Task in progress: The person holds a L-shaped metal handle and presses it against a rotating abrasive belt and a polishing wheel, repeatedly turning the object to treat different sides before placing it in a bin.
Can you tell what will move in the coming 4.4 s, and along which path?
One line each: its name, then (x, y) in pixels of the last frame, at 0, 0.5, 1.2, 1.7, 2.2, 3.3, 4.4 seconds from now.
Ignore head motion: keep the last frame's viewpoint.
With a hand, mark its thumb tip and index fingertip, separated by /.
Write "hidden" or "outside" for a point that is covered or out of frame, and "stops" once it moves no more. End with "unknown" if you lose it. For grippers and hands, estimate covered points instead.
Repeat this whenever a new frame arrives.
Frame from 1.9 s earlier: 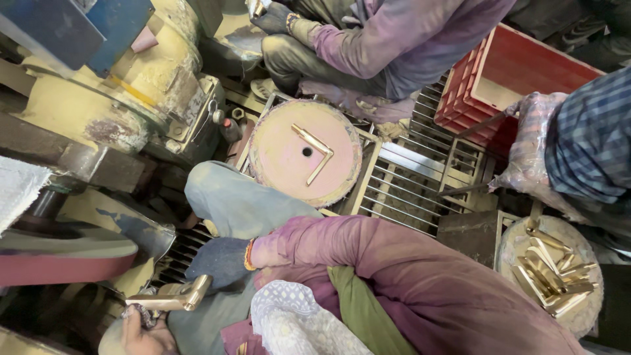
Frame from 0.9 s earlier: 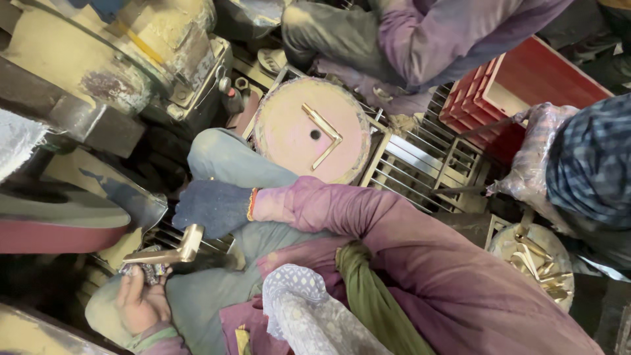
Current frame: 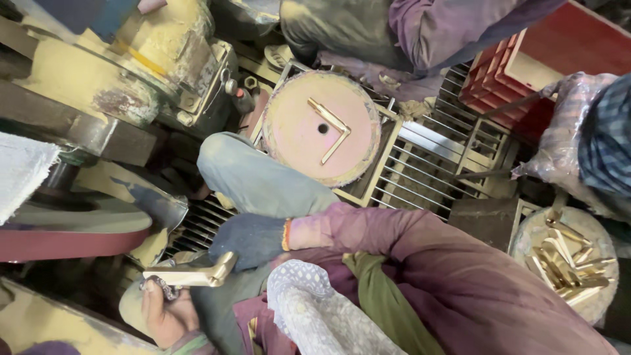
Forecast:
L-shaped brass handle: (193, 276) (185, 271) (200, 261) (196, 266) hidden (202, 260) (172, 329)
small patterned cloth rag: (166, 287) (132, 292) (164, 275) (161, 278) hidden (167, 273) outside
left hand: (150, 286)/(156, 270) (138, 288)/(150, 279) (171, 265)/(167, 265) (169, 268)/(164, 267) unknown
right hand: (230, 271)/(223, 261) (298, 153)/(299, 124) (438, 31)/outside outside outside outside (210, 308)/(173, 287)

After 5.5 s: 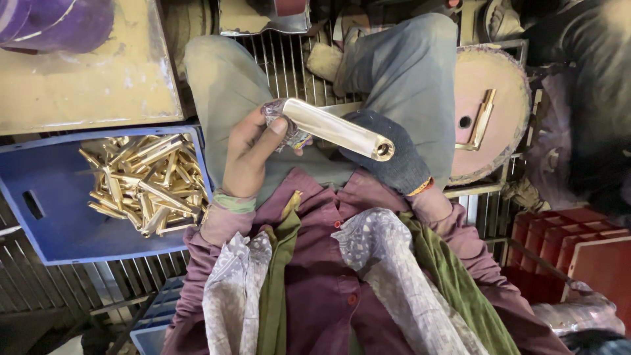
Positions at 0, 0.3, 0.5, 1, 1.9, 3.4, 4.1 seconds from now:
L-shaped brass handle: (338, 130) (335, 129) (336, 127) (324, 115) (334, 108) (300, 129) (306, 131)
L-shaped brass handle: hidden hidden hidden hidden outside (389, 190) (509, 163)
small patterned cloth rag: (284, 124) (281, 122) (288, 115) (286, 104) (300, 98) (267, 122) (271, 120)
left hand: (281, 123)/(297, 109) (281, 123)/(294, 109) (287, 117)/(295, 113) (280, 85)/(289, 86) (306, 87)/(310, 91) (275, 114)/(278, 112) (278, 112)/(281, 115)
right hand: (340, 151)/(344, 128) (341, 149)/(343, 128) (352, 151)/(351, 128) (364, 139)/(364, 110) outside (392, 193)/(402, 180) (488, 174)/(478, 163)

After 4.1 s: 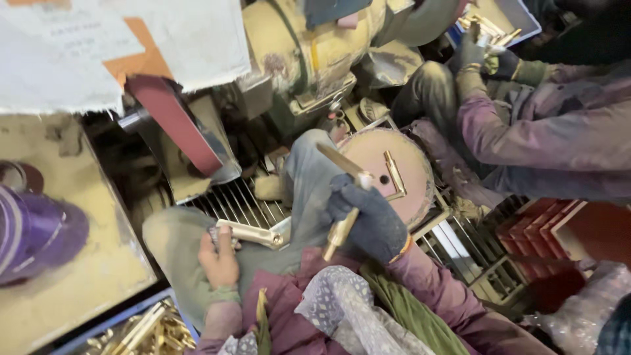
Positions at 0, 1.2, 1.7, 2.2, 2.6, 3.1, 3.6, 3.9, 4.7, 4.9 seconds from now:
L-shaped brass handle: (252, 234) (253, 233) (251, 232) (252, 237) (253, 236) (255, 233) (260, 227) (262, 213) (233, 204) (248, 212)
L-shaped brass handle: (355, 179) (316, 214) (316, 215) (320, 223) (333, 207) (363, 174) (380, 185) (381, 166) (376, 177) (376, 177)
small patterned cloth rag: (221, 238) (222, 237) (221, 236) (223, 239) (224, 240) (224, 237) (231, 229) (234, 217) (185, 219) (211, 225)
left hand: (224, 229)/(228, 231) (227, 228)/(229, 224) (227, 227)/(228, 223) (226, 229)/(228, 227) (228, 230)/(231, 229) (230, 227)/(231, 223) (237, 218)/(237, 220) (237, 210)/(239, 214) (193, 197)/(207, 202) (208, 200)/(220, 195)
right hand: (348, 191)/(341, 188) (299, 258)/(287, 246) (295, 264)/(287, 255) (301, 264)/(286, 235) (314, 255)/(306, 241) (344, 227)/(344, 212) (379, 192)/(389, 191) (385, 184)/(385, 185) (287, 230)/(278, 186) (275, 231)/(269, 210)

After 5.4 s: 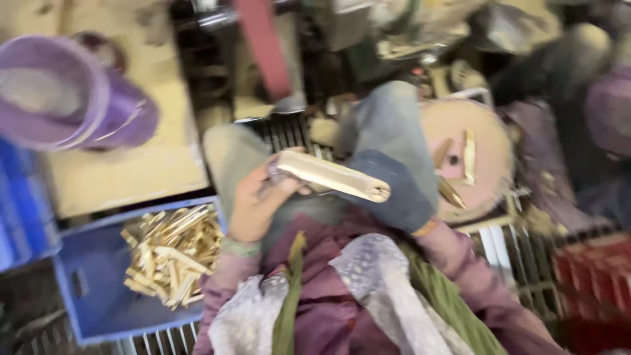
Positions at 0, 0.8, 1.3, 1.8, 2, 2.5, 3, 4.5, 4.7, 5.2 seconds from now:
L-shaped brass handle: (333, 177) (330, 175) (314, 121) (312, 111) (307, 109) (311, 107) (301, 106) (312, 102) (294, 105) (335, 128)
small patterned cloth rag: (282, 175) (278, 175) (281, 132) (285, 124) (281, 122) (285, 120) (275, 121) (288, 115) (274, 120) (292, 131)
left hand: (292, 184)/(296, 158) (288, 191)/(288, 158) (279, 131)/(287, 124) (280, 120)/(287, 115) (275, 119)/(281, 113) (278, 116)/(283, 111) (270, 114)/(276, 110) (280, 109)/(287, 106) (267, 114)/(274, 110) (295, 138)/(302, 125)
right hand: (341, 193)/(345, 177) (341, 196)/(342, 168) (308, 133)/(306, 130) (301, 126)/(302, 124) (292, 118)/(290, 120) (292, 116)/(294, 118) (286, 113)/(287, 116) (294, 111)/(293, 112) (281, 112)/(283, 116) (343, 152)/(340, 133)

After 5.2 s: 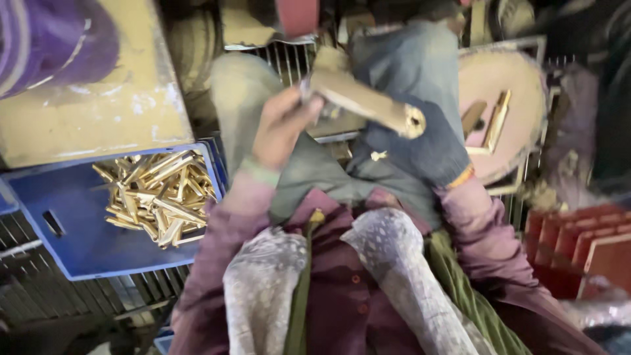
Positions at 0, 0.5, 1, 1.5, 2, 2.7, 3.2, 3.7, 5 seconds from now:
L-shaped brass handle: (367, 103) (357, 168) (342, 176) (345, 177) (349, 179) (346, 168) (330, 119) (312, 79) (303, 64)
small patterned cloth rag: (312, 97) (296, 160) (297, 145) (300, 146) (303, 140) (304, 129) (303, 99) (292, 75) (280, 53)
left hand: (314, 107)/(325, 90) (310, 182)/(315, 146) (304, 166)/(307, 132) (307, 169)/(311, 135) (310, 161)/(320, 131) (310, 147)/(318, 122) (302, 108)/(315, 95) (289, 67)/(301, 64) (283, 55)/(294, 49)
right hand: (373, 136)/(373, 110) (369, 188)/(363, 157) (334, 221)/(331, 191) (339, 222)/(337, 189) (345, 232)/(341, 196) (334, 233)/(337, 203) (317, 185)/(310, 158) (291, 117)/(289, 113) (275, 81)/(283, 88)

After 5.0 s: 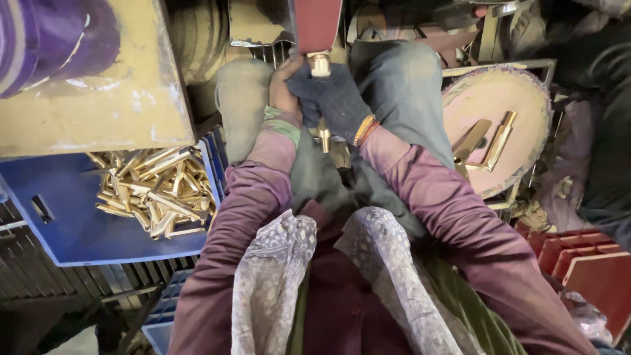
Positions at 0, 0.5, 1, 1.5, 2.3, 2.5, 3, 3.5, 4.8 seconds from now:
L-shaped brass handle: (319, 67) (317, 68) (318, 66) (346, 166) (345, 180) (349, 181) (343, 184) (348, 180) (333, 75)
small patterned cloth rag: (295, 53) (293, 49) (297, 50) (303, 156) (311, 161) (313, 162) (296, 148) (298, 148) (306, 73)
left hand: (298, 56)/(309, 50) (297, 54)/(310, 47) (297, 54)/(310, 45) (313, 172)/(314, 146) (316, 179)/(324, 154) (319, 181)/(328, 156) (298, 166)/(307, 141) (301, 154)/(315, 140) (298, 61)/(304, 59)
right hand: (293, 84)/(299, 92) (289, 85)/(297, 94) (296, 94)/(302, 102) (340, 200)/(341, 165) (343, 222)/(341, 206) (343, 220)/(342, 204) (341, 217)/(339, 202) (370, 211)/(370, 191) (355, 80)/(362, 64)

